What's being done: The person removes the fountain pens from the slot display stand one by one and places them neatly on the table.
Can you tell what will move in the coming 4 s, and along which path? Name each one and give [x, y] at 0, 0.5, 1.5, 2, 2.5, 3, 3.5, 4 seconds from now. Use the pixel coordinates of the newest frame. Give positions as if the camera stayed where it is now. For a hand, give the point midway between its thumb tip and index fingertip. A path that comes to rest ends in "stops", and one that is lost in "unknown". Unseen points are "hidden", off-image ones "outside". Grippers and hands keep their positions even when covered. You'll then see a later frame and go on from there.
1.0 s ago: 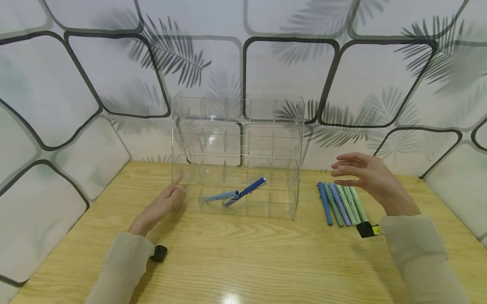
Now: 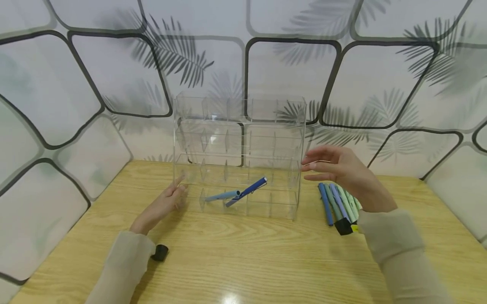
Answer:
dark blue fountain pen: [247, 192] [247, 192] [248, 195] [246, 198] [247, 198] [259, 191] [280, 182] [295, 175]
right hand: [306, 162] [287, 170] [269, 184] [256, 194] [249, 196] [266, 186] [288, 177] [304, 170]

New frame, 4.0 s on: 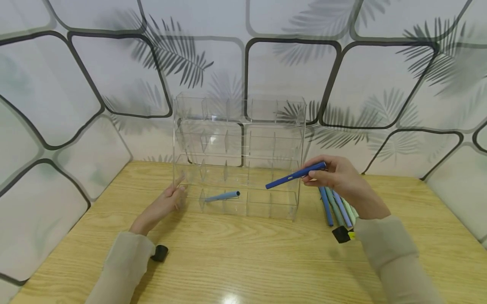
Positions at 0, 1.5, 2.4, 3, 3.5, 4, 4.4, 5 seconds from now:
dark blue fountain pen: [295, 176] [349, 178] [368, 187] [370, 199] [365, 206] stops
right hand: [304, 171] [351, 163] [363, 170] [363, 184] [361, 194] [366, 187] [358, 176] [341, 164]

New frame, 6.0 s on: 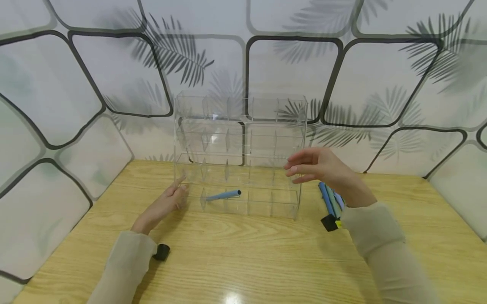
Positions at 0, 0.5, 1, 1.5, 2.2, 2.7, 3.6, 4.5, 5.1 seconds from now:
light blue fountain pen: [224, 195] [224, 195] [224, 195] [224, 195] [223, 195] [224, 195] [238, 187] [264, 187] [290, 185]
right hand: [288, 165] [268, 175] [253, 180] [242, 187] [230, 192] [236, 187] [255, 181] [281, 173] [301, 162]

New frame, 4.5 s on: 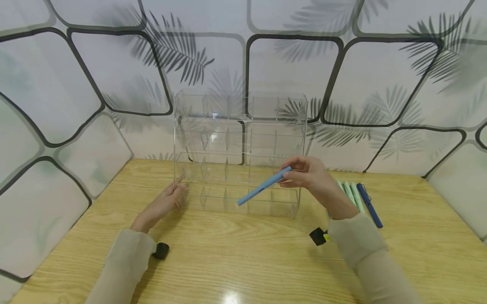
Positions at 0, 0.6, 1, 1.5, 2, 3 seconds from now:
light blue fountain pen: [264, 186] [289, 184] [309, 186] [329, 188] [340, 188] [359, 189]
right hand: [281, 172] [301, 162] [314, 160] [326, 159] [336, 160] [355, 163]

